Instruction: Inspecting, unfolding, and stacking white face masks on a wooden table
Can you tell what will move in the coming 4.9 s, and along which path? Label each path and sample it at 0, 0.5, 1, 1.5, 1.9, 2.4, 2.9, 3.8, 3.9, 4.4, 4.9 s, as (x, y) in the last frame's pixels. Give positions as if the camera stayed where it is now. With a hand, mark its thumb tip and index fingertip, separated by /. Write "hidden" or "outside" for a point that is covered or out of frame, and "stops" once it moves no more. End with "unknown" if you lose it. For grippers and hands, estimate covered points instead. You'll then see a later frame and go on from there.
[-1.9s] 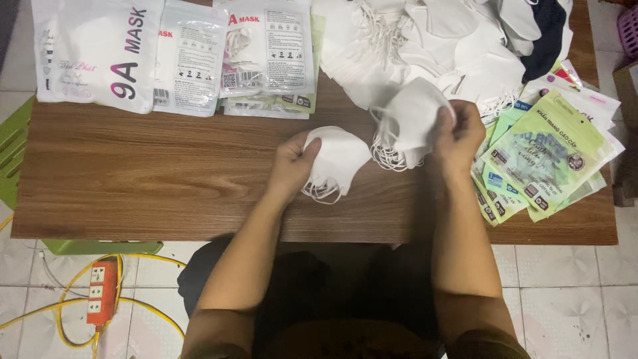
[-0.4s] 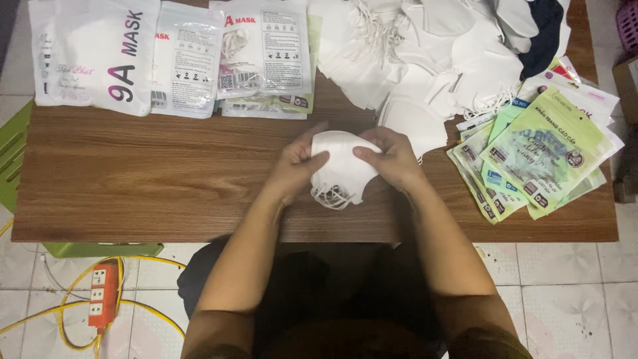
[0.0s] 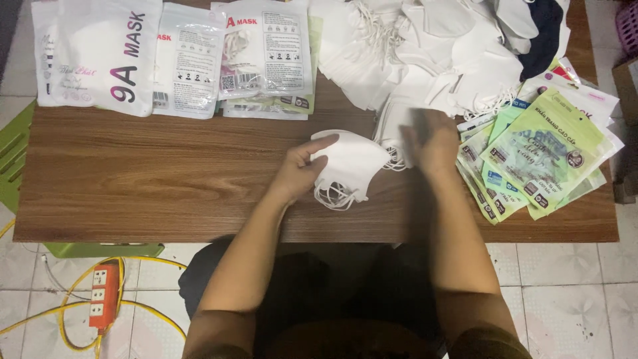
stack of white face masks: (347, 166) (344, 165) (343, 163) (342, 163) (342, 163) (342, 162) (340, 163) (329, 168) (334, 169) stops
white folded face mask: (401, 125) (403, 124) (405, 123) (406, 123) (404, 123) (404, 122) (404, 123) (346, 169) hidden hidden hidden
left hand: (327, 159)/(336, 141) (326, 159)/(334, 142) (324, 158)/(333, 141) (322, 157)/(333, 142) (323, 158)/(334, 141) (323, 160)/(334, 143) (322, 158)/(332, 142) (319, 143)/(325, 139) (317, 143)/(323, 139) (318, 146)/(319, 134) (316, 145)/(317, 140)
right hand: (405, 130)/(419, 112) (418, 130)/(427, 118) (427, 122)/(429, 115) (433, 121)/(436, 117) (419, 132)/(432, 114) (417, 132)/(428, 116) (412, 134)/(421, 123) (322, 180)/(323, 160) (284, 351)/(251, 340) (277, 326)/(252, 311) (355, 295)/(338, 284)

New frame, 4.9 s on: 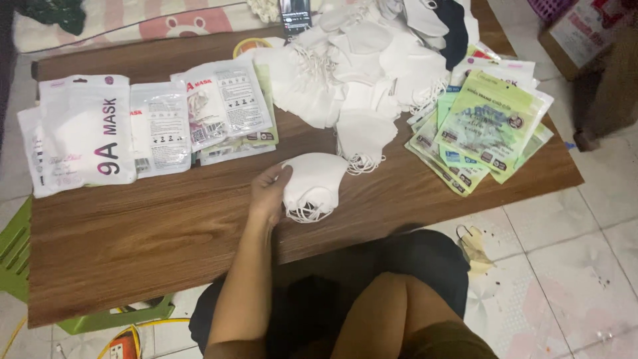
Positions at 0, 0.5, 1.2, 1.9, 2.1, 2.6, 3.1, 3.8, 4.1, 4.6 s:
white folded face mask: (365, 135) (365, 135) (365, 135) (365, 135) (357, 130) (338, 158) (321, 178) hidden hidden hidden
left hand: (290, 167)/(290, 163) (292, 164)/(293, 162) (290, 167)/(293, 166) (291, 169)/(293, 168) (291, 168)/(293, 167) (290, 167)/(293, 164) (298, 168)/(305, 166) (295, 169)/(297, 166) stops
right hand: (360, 294)/(343, 289) (321, 265)/(303, 261) (349, 133)/(343, 124) (364, 144)/(369, 119) (364, 141)/(367, 126) (341, 144)/(334, 131) (323, 169)/(326, 168) (361, 131)/(365, 120) (370, 132)/(372, 118) (376, 116)/(373, 111)

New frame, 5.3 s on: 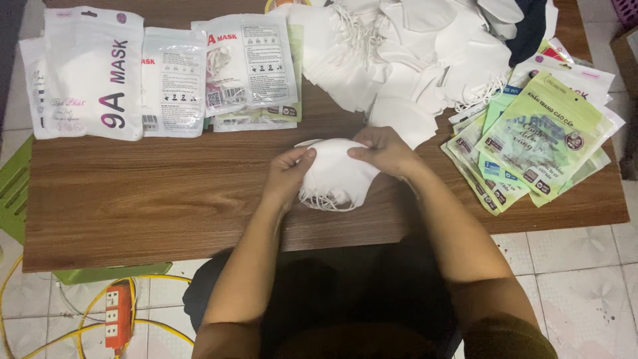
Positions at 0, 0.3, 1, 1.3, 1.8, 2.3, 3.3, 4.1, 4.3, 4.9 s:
white folded face mask: (404, 120) (404, 120) (390, 128) (392, 122) (348, 165) (340, 167) hidden hidden hidden hidden
white folded face mask: hidden hidden hidden hidden (407, 117) (407, 117) (374, 147) (346, 168) hidden hidden
right hand: (349, 151)/(351, 147) (343, 155)/(345, 150) (409, 122)/(412, 113) (417, 104)/(421, 101) (356, 143)/(356, 137) (360, 141)/(358, 134) (377, 124)/(378, 118) (350, 145)/(352, 141) (397, 124)/(402, 110) (407, 120)/(413, 113)

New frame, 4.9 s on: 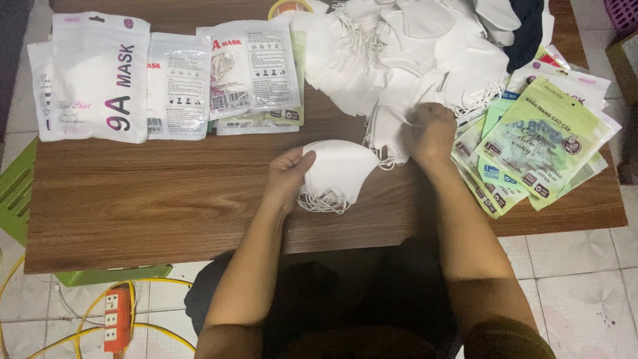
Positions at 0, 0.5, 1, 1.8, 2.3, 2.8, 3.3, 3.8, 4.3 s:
stack of white face masks: (336, 173) (322, 176) (336, 177) (333, 170) (327, 171) (331, 175) (336, 172) stops
white folded face mask: (391, 129) (349, 164) (340, 172) hidden hidden hidden hidden hidden hidden
white folded face mask: hidden hidden (399, 122) (387, 129) (381, 132) (344, 168) hidden hidden hidden
right hand: (407, 125)/(413, 118) (353, 154)/(357, 134) (342, 162)/(348, 152) (401, 135)/(410, 117) (394, 119)/(396, 115) (354, 153)/(355, 149) (382, 133)/(382, 123) (408, 126)/(417, 115) (415, 121)/(412, 112)

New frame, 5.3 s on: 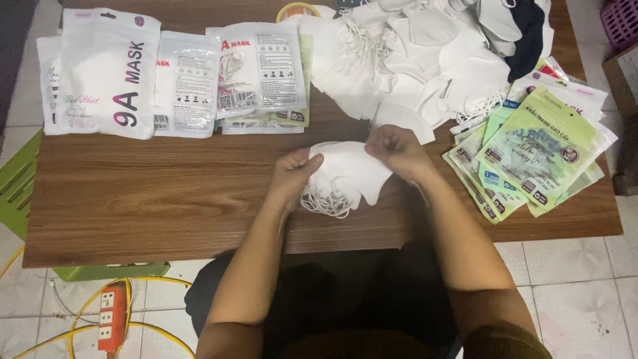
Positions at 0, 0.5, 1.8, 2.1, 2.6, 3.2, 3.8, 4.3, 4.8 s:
stack of white face masks: (333, 177) (339, 177) (290, 142) (322, 161) (321, 164) (330, 172) stops
white folded face mask: hidden hidden (401, 129) (389, 120) (379, 121) (340, 165) hidden hidden hidden
left hand: (323, 158)/(322, 151) (322, 158)/(321, 150) (267, 140)/(263, 121) (304, 156)/(309, 140) (310, 155)/(314, 144) (320, 153)/(319, 150) (315, 151)/(316, 149) stops
right hand: (365, 149)/(367, 146) (350, 159)/(361, 133) (343, 175)/(353, 161) (418, 125)/(421, 100) (390, 124)/(401, 113) (352, 148)/(353, 140) (397, 131)/(413, 99) (404, 134)/(412, 109) (414, 129)/(412, 111)

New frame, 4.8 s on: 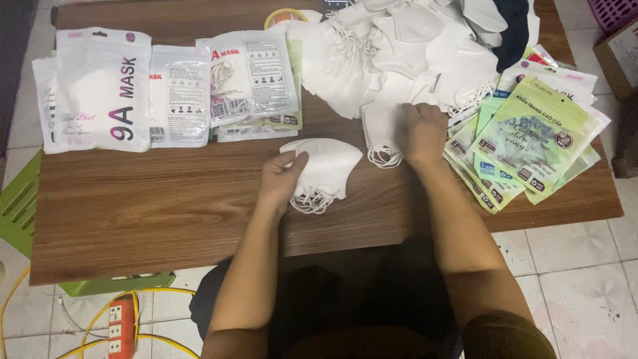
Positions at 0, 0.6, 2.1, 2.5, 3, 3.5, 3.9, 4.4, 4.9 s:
white folded face mask: (384, 126) (361, 146) (333, 165) hidden hidden hidden hidden hidden hidden
white folded face mask: hidden hidden (384, 126) (386, 120) (345, 161) (338, 165) (334, 168) hidden hidden
left hand: (307, 154)/(309, 153) (310, 154)/(311, 152) (309, 153)/(312, 152) (306, 151)/(310, 151) (308, 152)/(310, 151) (316, 151)/(317, 152) (321, 155)/(320, 155) (315, 160)/(317, 157) (313, 157)/(314, 155)
right hand: (406, 127)/(404, 109) (370, 123)/(372, 115) (400, 134)/(407, 111) (405, 110)/(410, 105) (352, 140)/(357, 138) (345, 149)/(351, 143) (343, 152)/(348, 145) (390, 128)/(398, 107) (399, 129)/(404, 116)

